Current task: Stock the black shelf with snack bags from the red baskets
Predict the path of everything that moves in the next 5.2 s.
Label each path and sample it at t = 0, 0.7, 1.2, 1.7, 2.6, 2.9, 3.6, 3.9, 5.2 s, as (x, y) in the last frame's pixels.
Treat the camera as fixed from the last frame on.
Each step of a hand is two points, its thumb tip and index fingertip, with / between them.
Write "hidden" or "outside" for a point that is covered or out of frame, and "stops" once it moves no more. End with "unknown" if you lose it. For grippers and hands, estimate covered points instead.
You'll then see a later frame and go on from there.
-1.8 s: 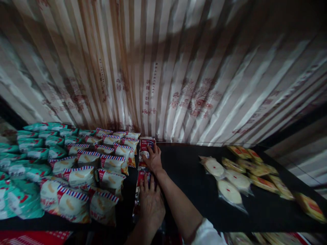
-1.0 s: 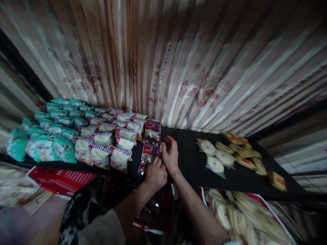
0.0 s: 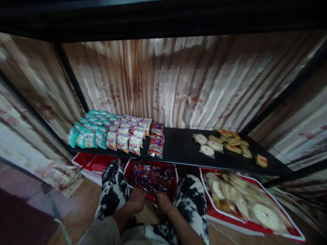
red and silver foil snack packet: hidden hidden hidden hidden (145, 177) (147, 174) (162, 160) (163, 145) (158, 135)
left hand: (143, 204)/(147, 192) (145, 198)/(147, 193) (146, 176)/(144, 175) (143, 176)/(144, 176) (143, 174)/(143, 174) (139, 169)/(138, 167) (158, 161)/(157, 164) unknown
right hand: (157, 200)/(151, 197) (158, 202)/(153, 196) (150, 183)/(146, 182) (145, 175)/(141, 173) (151, 176)/(147, 177) (153, 171)/(152, 176) (166, 158)/(164, 160) (166, 140)/(166, 140) (162, 136)/(164, 133)

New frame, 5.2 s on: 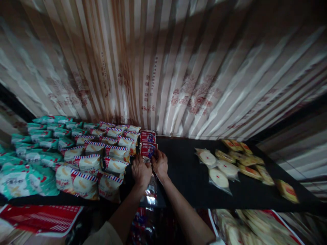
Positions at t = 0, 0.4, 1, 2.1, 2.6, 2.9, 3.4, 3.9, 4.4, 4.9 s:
red and silver foil snack packet: hidden hidden hidden hidden hidden hidden (127, 241) (147, 231) (160, 210) (149, 177)
left hand: (146, 162)/(141, 154) (145, 162)/(142, 155) (147, 159)/(143, 151) (132, 237)/(133, 229) (127, 232)/(128, 228) (126, 234)/(127, 230) (111, 232)/(112, 222) outside (150, 217)/(148, 202) (141, 184)/(139, 172)
right hand: (154, 157)/(156, 150) (155, 157)/(156, 150) (154, 156)/(155, 149) (143, 231)/(137, 226) (136, 239)/(136, 229) (141, 242)/(136, 241) (142, 240)/(134, 236) (160, 223)/(157, 222) (168, 208)/(170, 193) (155, 176)/(158, 165)

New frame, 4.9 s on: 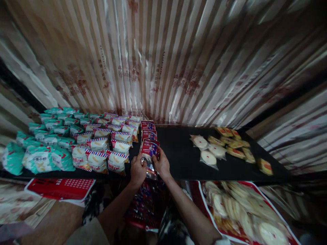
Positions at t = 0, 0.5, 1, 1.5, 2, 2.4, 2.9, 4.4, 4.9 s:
red and silver foil snack packet: (150, 157) (148, 154) (148, 151) (147, 151) (147, 149) (147, 149) (145, 149) (145, 153) (145, 153)
left hand: (143, 161)/(141, 153) (142, 161)/(141, 153) (146, 155)/(145, 148) (148, 156)/(145, 149) (148, 157)/(146, 149) (148, 157)/(146, 149) (146, 156)/(145, 148) (133, 201)/(137, 198) unknown
right hand: (154, 155)/(157, 147) (153, 155)/(155, 149) (151, 152)/(149, 144) (151, 152)/(152, 145) (148, 141)/(149, 133) (145, 139)/(147, 132) (143, 139)/(146, 131) (142, 196)/(143, 189) (144, 194)/(141, 194)

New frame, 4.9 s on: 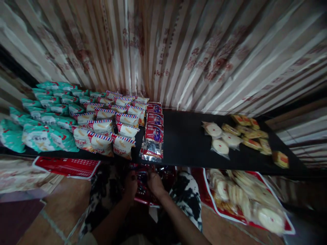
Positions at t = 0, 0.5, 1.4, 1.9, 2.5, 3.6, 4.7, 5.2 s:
red and silver foil snack packet: (143, 181) (150, 180) (175, 150) (159, 116) (155, 114) (154, 112) stops
right hand: (150, 176)/(146, 175) (163, 178)/(160, 181) (183, 165)/(184, 154) (165, 121)/(166, 115) (161, 117)/(160, 112) (156, 113)/(154, 109) (143, 183)/(139, 173) (146, 181)/(141, 169)

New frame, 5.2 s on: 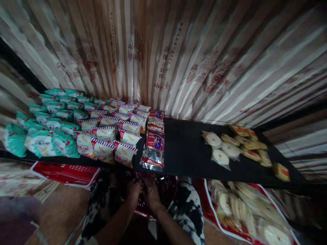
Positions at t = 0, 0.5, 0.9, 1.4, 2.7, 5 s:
red and silver foil snack packet: (144, 185) (148, 197) (160, 172) (164, 145) (154, 127) (155, 124)
left hand: (141, 180)/(141, 183) (145, 192)/(145, 199) (153, 191)/(151, 184) unknown
right hand: (145, 191)/(141, 178) (147, 202)/(144, 198) (165, 185)/(162, 178) (173, 143)/(175, 137) (157, 125)/(157, 120) (147, 186)/(143, 187)

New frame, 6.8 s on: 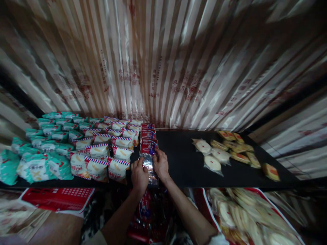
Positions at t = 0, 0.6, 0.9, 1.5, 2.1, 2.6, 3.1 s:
red and silver foil snack packet: hidden hidden hidden hidden (149, 208) (150, 216) (160, 187)
left hand: (143, 168)/(143, 158) (143, 168)/(143, 159) (144, 167)/(143, 160) (147, 189)/(154, 183) (137, 220)/(145, 211) (143, 221)/(143, 221) (154, 197)/(154, 194)
right hand: (156, 155)/(154, 150) (146, 152)/(145, 145) (142, 151)/(141, 145) (162, 181)/(160, 184) (161, 210)/(156, 212) (158, 204)/(153, 203) (167, 197)/(171, 179)

